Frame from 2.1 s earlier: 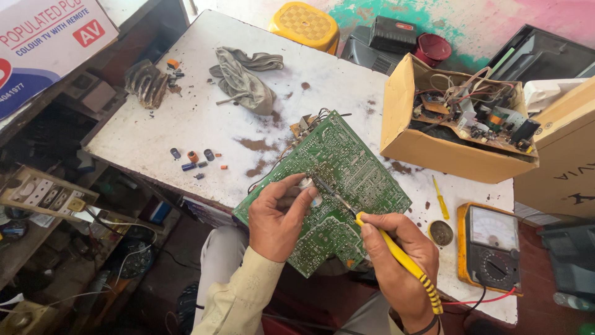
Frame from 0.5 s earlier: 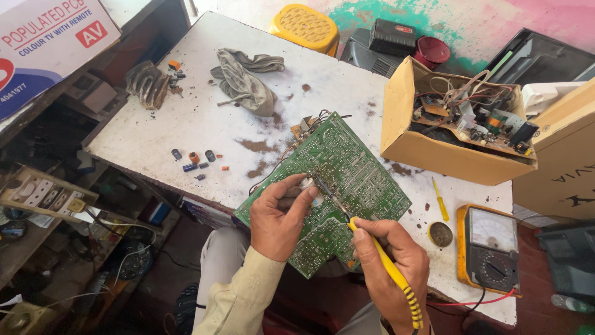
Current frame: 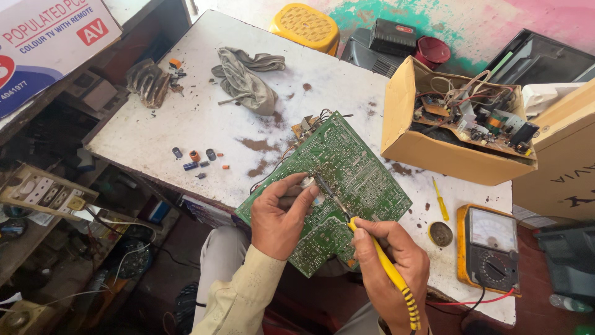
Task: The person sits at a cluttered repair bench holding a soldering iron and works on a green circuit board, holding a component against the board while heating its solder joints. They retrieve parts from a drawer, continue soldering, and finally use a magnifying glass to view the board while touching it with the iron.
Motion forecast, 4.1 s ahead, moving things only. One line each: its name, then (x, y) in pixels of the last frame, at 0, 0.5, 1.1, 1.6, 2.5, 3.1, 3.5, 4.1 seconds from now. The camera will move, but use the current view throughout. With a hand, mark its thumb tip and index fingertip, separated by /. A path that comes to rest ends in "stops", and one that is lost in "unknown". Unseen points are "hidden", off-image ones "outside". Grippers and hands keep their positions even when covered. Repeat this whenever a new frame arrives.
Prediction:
yellow-handled soldering iron: (363, 234) (457, 257) (445, 260) (419, 256) (369, 232) (367, 231) stops
small white solder wire spool: (312, 190) (144, 295) (294, 209) (315, 195) stops
left hand: (312, 190)/(304, 177) (143, 256)/(140, 244) (287, 210)/(287, 193) (315, 193)/(309, 180) stops
right hand: (360, 234)/(358, 223) (482, 266)/(472, 260) (467, 272)/(458, 268) (435, 264)/(430, 253) (369, 232)/(366, 222) (365, 233)/(363, 223) stops

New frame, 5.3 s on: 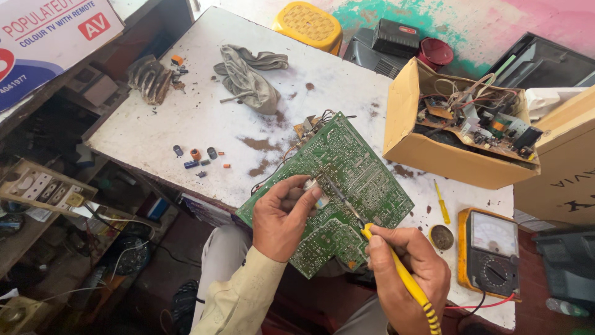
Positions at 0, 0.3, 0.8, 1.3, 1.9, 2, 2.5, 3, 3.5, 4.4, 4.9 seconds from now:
yellow-handled soldering iron: (375, 238) (371, 236) (364, 230) (362, 229) (360, 233) (360, 233) (462, 262) (447, 257) (419, 247) (371, 236) (368, 232)
small white solder wire spool: (316, 193) (317, 193) (316, 191) (315, 191) (316, 191) (316, 191) (264, 207) (215, 223) (312, 194) stops
left hand: (317, 192)/(311, 180) (317, 191)/(311, 179) (317, 191)/(310, 179) (315, 191)/(309, 178) (317, 190)/(311, 177) (315, 190)/(310, 178) (169, 244)/(173, 227) (208, 229)/(202, 212) (314, 192)/(306, 180) stops
right hand: (377, 243)/(375, 232) (370, 238)/(368, 228) (363, 229)/(360, 222) (361, 230)/(359, 222) (358, 231)/(355, 224) (358, 231)/(355, 224) (482, 268)/(473, 262) (469, 267)/(460, 264) (437, 255)/(435, 249) (375, 240)/(373, 229) (371, 232)/(367, 223)

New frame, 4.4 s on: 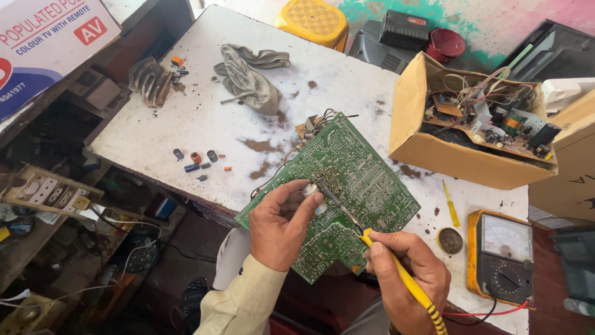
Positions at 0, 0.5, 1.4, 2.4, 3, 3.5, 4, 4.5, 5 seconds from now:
yellow-handled soldering iron: (374, 243) (370, 238) (369, 236) (368, 235) (385, 247) (377, 240) (367, 234) stops
right hand: (378, 247)/(376, 235) (373, 239)/(369, 229) (372, 235)/(367, 230) (370, 234)/(366, 229) (393, 248)/(389, 241) (380, 242)/(377, 232) (366, 233)/(364, 226) stops

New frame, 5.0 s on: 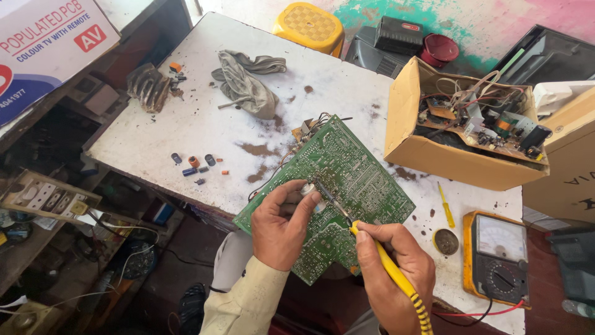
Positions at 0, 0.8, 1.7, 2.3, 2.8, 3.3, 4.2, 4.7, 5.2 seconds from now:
yellow-handled soldering iron: (363, 236) (362, 237) (361, 237) (358, 240) (439, 269) (450, 277) (393, 250) (371, 242) (363, 235)
small white solder wire spool: (312, 196) (313, 197) (312, 196) (312, 197) outside (208, 237) (314, 199) stops
left hand: (316, 196)/(306, 183) (315, 197)/(305, 183) (315, 196)/(305, 182) (314, 196)/(304, 183) (179, 310)/(197, 270) (201, 244)/(194, 228) (318, 198)/(307, 186) stops
right hand: (363, 236)/(360, 228) (357, 237)/(356, 231) (357, 238)/(355, 232) (356, 239)/(354, 233) (459, 278)/(455, 269) (468, 289)/(460, 287) (403, 259)/(400, 248) (374, 247)/(371, 236) (363, 238)/(360, 231)

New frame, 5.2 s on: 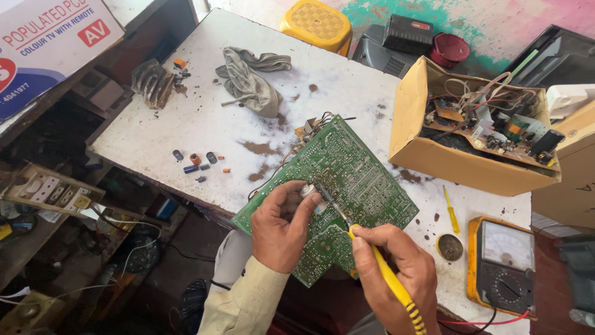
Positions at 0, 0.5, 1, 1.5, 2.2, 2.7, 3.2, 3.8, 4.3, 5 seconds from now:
yellow-handled soldering iron: (362, 238) (362, 238) (360, 240) (358, 240) (384, 255) (428, 272) (409, 248) outside outside (450, 326)
small white solder wire spool: (313, 197) (312, 197) (312, 197) (312, 196) (311, 202) (65, 166) (171, 231) (282, 291) (297, 278) (235, 218)
left hand: (316, 198)/(306, 186) (315, 197)/(305, 186) (315, 196)/(305, 186) (314, 196)/(306, 185) (312, 203)/(306, 190) (74, 180)/(69, 176) (163, 228)/(155, 208) (277, 293)/(280, 268) (292, 282)/(293, 257) (234, 214)/(231, 193)
right hand: (361, 242)/(359, 234) (361, 240)/(359, 232) (358, 242)/(356, 233) (358, 241)/(355, 232) (396, 260)/(391, 251) (450, 277)/(443, 268) (427, 245)/(415, 239) outside outside (470, 333)/(458, 321)

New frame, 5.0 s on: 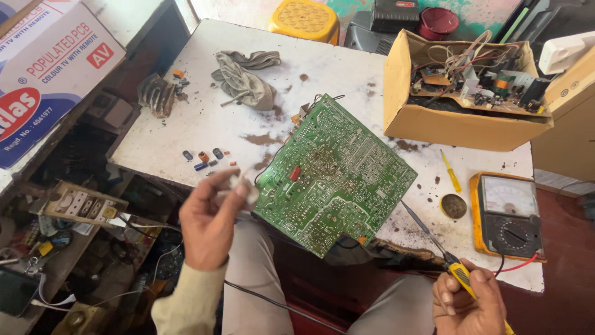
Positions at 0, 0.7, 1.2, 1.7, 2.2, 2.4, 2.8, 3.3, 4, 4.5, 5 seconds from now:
yellow-handled soldering iron: (459, 273) (479, 280) (467, 274) (457, 274) (456, 273) (454, 277) (480, 291) (508, 322) outside (482, 326) (476, 329)
small white solder wire spool: (244, 192) (242, 152) (241, 132) stops
green circuit board: (332, 177) (332, 177) (332, 177) (330, 176) (336, 162) (341, 165) (343, 159) stops
left hand: (243, 188)/(237, 170) (244, 125)/(240, 114) (285, 148)/(274, 130) (288, 160)/(292, 150) (290, 154)/(293, 145) (293, 164)/(296, 153) (259, 241)/(256, 248) (297, 224)/(285, 202) (275, 230)/(277, 219) (275, 248)/(270, 231) (266, 230)/(269, 220)
right hand: (479, 277)/(466, 267) (494, 272)/(470, 283) (496, 285)/(477, 273) (484, 283)/(465, 270) (486, 284)/(467, 269) (486, 288)/(466, 273) (510, 304)/(485, 296) (542, 333)/(513, 328) outside outside/(489, 331) outside/(484, 332)

